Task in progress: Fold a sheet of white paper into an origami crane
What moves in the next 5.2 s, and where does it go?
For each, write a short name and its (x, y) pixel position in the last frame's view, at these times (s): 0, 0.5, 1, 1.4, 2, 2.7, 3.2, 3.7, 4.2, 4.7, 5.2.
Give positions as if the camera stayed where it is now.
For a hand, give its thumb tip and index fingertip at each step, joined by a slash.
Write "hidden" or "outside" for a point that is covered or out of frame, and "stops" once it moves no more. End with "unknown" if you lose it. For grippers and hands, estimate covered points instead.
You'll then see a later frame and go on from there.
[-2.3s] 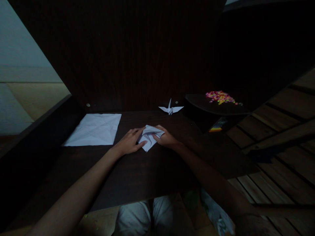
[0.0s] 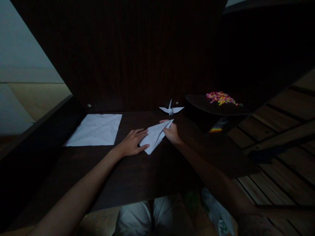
folded white paper: (154, 136) (155, 136) (157, 136) (156, 136) (152, 139) (151, 143) (148, 143) (148, 142) (143, 144) (147, 141) (152, 141)
left hand: (149, 146)/(150, 135) (150, 148)/(150, 135) (154, 149)/(152, 134) (149, 141)/(151, 132) (148, 143)/(148, 128) (144, 142)/(148, 131) (137, 140)/(147, 132) (138, 141)/(146, 132) (138, 137)/(141, 134) (137, 137)/(142, 134) (141, 137)/(144, 131)
right hand: (161, 127)/(159, 123) (161, 127)/(159, 125) (160, 127)/(159, 126) (155, 130)/(154, 126) (154, 135)/(150, 128) (153, 139)/(146, 133) (152, 141)/(145, 133) (156, 141)/(146, 132) (149, 146)/(144, 135) (156, 137)/(148, 133) (158, 137)/(151, 133)

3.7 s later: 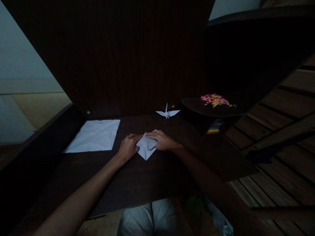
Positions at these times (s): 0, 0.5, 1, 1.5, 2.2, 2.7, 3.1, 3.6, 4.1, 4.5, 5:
left hand: (136, 146)/(144, 136) (136, 141)/(139, 138) (134, 141)/(139, 138) (139, 141)/(142, 135) (138, 142)/(142, 137) (138, 139)/(140, 137) (138, 140)/(140, 139) (139, 140)/(142, 139) (138, 138)/(140, 139) (138, 132)/(140, 134) (139, 132)/(141, 137)
right hand: (153, 145)/(143, 136) (147, 149)/(142, 139) (154, 140)/(146, 137) (156, 140)/(149, 137) (154, 137)/(150, 137) (155, 137)/(150, 136) (155, 137)/(152, 136) (154, 138)/(152, 136) (153, 137)/(153, 131) (153, 134)/(154, 132) (152, 136)/(149, 135)

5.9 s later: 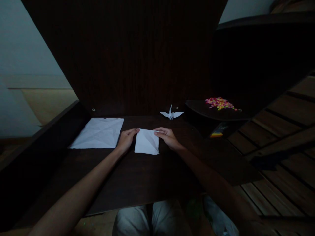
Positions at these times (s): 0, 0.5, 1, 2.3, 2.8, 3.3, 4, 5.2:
folded white paper: (147, 142) (147, 142) (146, 144) (149, 142) (151, 148) (150, 141) (150, 136) (146, 142)
left hand: (139, 130)/(140, 133) (141, 131)/(141, 133) (138, 129)/(137, 133) (146, 141)/(147, 136) (151, 147)/(151, 143) (149, 138)/(145, 131) (146, 133)/(145, 135) (144, 132)/(143, 134)
right hand: (154, 134)/(153, 131) (154, 134)/(153, 132) (153, 136)/(152, 133) (156, 135)/(156, 135) (153, 137)/(155, 140) (158, 127)/(160, 134) (157, 128)/(159, 135) (151, 140)/(152, 142)

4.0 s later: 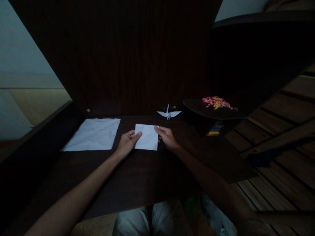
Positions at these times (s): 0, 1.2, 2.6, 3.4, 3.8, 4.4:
folded white paper: (147, 137) (143, 143) (146, 138) (145, 137) (146, 137) (145, 142)
right hand: (154, 128)/(156, 135) (149, 141)/(150, 142) (152, 131)/(152, 137) (151, 131)/(152, 138) (153, 130)/(152, 135) (151, 135)/(152, 138)

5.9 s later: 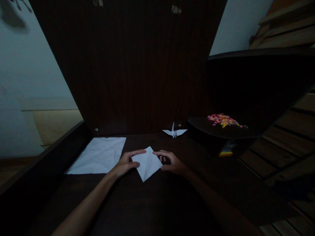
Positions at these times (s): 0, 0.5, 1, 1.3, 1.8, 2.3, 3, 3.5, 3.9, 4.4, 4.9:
folded white paper: (147, 164) (149, 168) (151, 170) (151, 172) (152, 173) (153, 171) (151, 173) (150, 167) (150, 166) (148, 166) (147, 166)
left hand: (140, 165)/(146, 152) (142, 179)/(149, 157) (145, 179)/(152, 161) (147, 170)/(151, 162) (142, 177)/(152, 161) (147, 164)/(149, 163) (144, 165)/(148, 154) (144, 162)/(145, 149) (142, 160)/(142, 146) (139, 159)/(141, 146) (142, 158)/(143, 149)
right hand: (161, 168)/(152, 154) (159, 176)/(151, 158) (158, 182)/(150, 160) (155, 178)/(150, 162) (154, 164)/(150, 163) (156, 162)/(156, 164) (157, 164)/(153, 163) (156, 161)/(153, 158) (159, 161)/(154, 157) (155, 163)/(153, 160) (152, 163)/(153, 163)

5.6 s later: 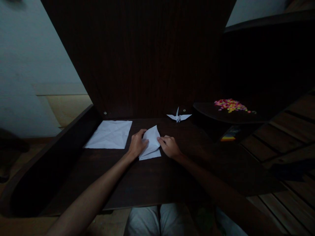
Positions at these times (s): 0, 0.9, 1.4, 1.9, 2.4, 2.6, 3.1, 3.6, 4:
left hand: (147, 140)/(148, 131) (144, 139)/(147, 131) (145, 138)/(147, 129) (144, 138)/(147, 131) (143, 139)/(147, 129) (145, 138)/(146, 130) (147, 140)/(147, 133) (150, 139)/(151, 133) (157, 154)/(158, 148)
right hand: (158, 138)/(159, 147) (157, 139)/(160, 148) (157, 139)/(160, 147) (156, 139)/(159, 148) (156, 140)/(160, 148) (156, 140)/(159, 148) (157, 141)/(154, 130) (160, 141)/(153, 136) (159, 139)/(154, 134)

